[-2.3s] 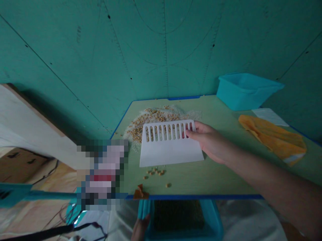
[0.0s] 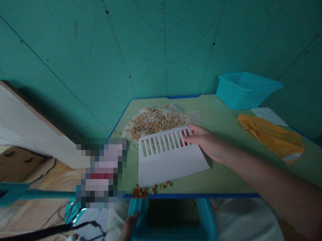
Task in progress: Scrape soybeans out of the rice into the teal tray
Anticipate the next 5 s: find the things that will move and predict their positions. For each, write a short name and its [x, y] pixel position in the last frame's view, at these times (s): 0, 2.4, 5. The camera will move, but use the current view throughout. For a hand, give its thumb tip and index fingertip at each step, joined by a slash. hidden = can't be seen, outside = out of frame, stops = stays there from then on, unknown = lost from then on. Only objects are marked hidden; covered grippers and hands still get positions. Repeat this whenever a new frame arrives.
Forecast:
white slotted plastic scraper: [171, 156] [180, 164] [200, 145]
teal tray with beans: [173, 218] [174, 220] [184, 217]
small bunch of soybeans: [158, 187] [165, 194] hidden
left hand: [137, 206]/[138, 203] [137, 204]/[140, 193] [144, 201]/[146, 193]
right hand: [181, 141]/[180, 135] [182, 142]/[188, 139] [204, 122]/[206, 122]

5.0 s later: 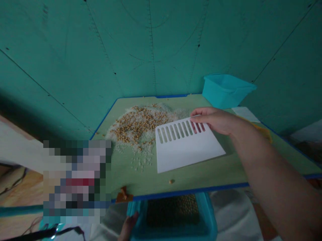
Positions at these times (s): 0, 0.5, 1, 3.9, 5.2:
white slotted plastic scraper: [186, 143] [180, 164] [173, 120] [160, 162] [170, 135]
teal tray with beans: [173, 216] [185, 221] hidden [169, 210] [164, 219]
left hand: [131, 206]/[134, 197] [140, 209]/[141, 201] unknown
right hand: [189, 121]/[192, 121] [190, 144]/[193, 139] [187, 109]/[188, 105] [186, 164]/[167, 158] [195, 132]/[179, 132]

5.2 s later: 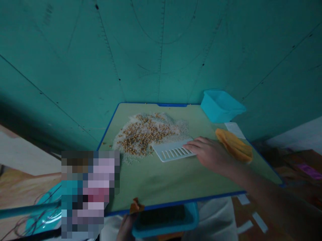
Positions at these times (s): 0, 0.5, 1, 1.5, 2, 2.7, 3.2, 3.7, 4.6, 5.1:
white slotted plastic scraper: [175, 149] [178, 147] [162, 141] [164, 146] [171, 142] [165, 163] [168, 171] [203, 147] [178, 150] [172, 164]
right hand: [197, 150]/[183, 148] [202, 145]/[187, 144] [185, 137]/[172, 137] [183, 141]/[171, 142] [192, 140]/[182, 141] [186, 158]/[177, 161] [191, 166]/[181, 170] [213, 147]/[211, 146] [192, 152]/[189, 153] [191, 163]/[185, 165]

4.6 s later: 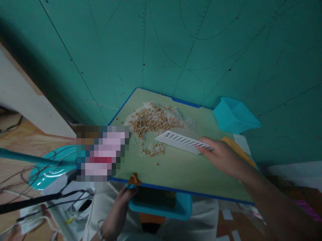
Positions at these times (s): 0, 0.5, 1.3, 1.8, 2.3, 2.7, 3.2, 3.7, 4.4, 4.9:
white slotted plastic scraper: [183, 143] [175, 152] [174, 168] [174, 172] [174, 178] [173, 189] [173, 191] [174, 191] [166, 182] [175, 183]
teal tray with beans: [159, 202] [160, 201] [161, 201] [161, 201] [161, 201] [159, 205] [163, 207] [156, 206] [153, 203] [153, 203]
left hand: [136, 183]/[139, 175] [135, 183]/[138, 175] [135, 184]/[139, 175] [135, 184]/[140, 176] [135, 183]/[139, 176] [134, 190]/[136, 182] [139, 190]/[140, 181] [131, 190]/[134, 181] [128, 189]/[132, 183] [129, 189]/[133, 181]
right hand: [197, 147]/[193, 148] [194, 156]/[188, 157] [198, 170]/[189, 171] [201, 175]/[191, 176] [203, 182]/[192, 184] [205, 196]/[194, 200] [206, 200]/[194, 204] [210, 196]/[195, 200] [200, 185]/[186, 190] [208, 184]/[195, 186]

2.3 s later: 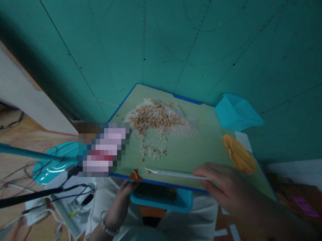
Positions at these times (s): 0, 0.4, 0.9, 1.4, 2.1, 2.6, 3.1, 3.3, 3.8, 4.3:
white slotted plastic scraper: [175, 174] [174, 185] [174, 187] [175, 187] [167, 178] [176, 179] [167, 146] [164, 150] [164, 151] [164, 154]
teal tray with beans: [161, 197] [159, 200] [164, 202] [156, 201] [153, 199] stops
left hand: [136, 179]/[139, 172] [134, 186]/[136, 178] [139, 186]/[140, 177] [132, 185]/[135, 177] [129, 185]/[132, 179] stops
right hand: [203, 178]/[193, 181] [206, 192]/[194, 196] [206, 196]/[194, 200] [210, 192]/[196, 196] [201, 181]/[186, 186] [209, 180]/[196, 183] [186, 152]/[180, 153] [185, 155]/[178, 155] [185, 155]/[177, 155] [186, 156]/[177, 158]

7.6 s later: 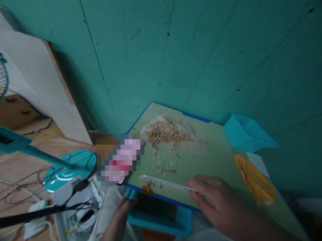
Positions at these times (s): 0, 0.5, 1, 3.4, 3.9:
white slotted plastic scraper: [168, 184] [171, 191] [181, 216] [198, 152] [198, 154]
teal tray with beans: [159, 214] [161, 218] [162, 222] hidden [161, 225]
right hand: [194, 192]/[184, 195] [197, 201]/[188, 205] [212, 234]/[199, 231] [213, 147]/[212, 145] [212, 150]/[212, 147]

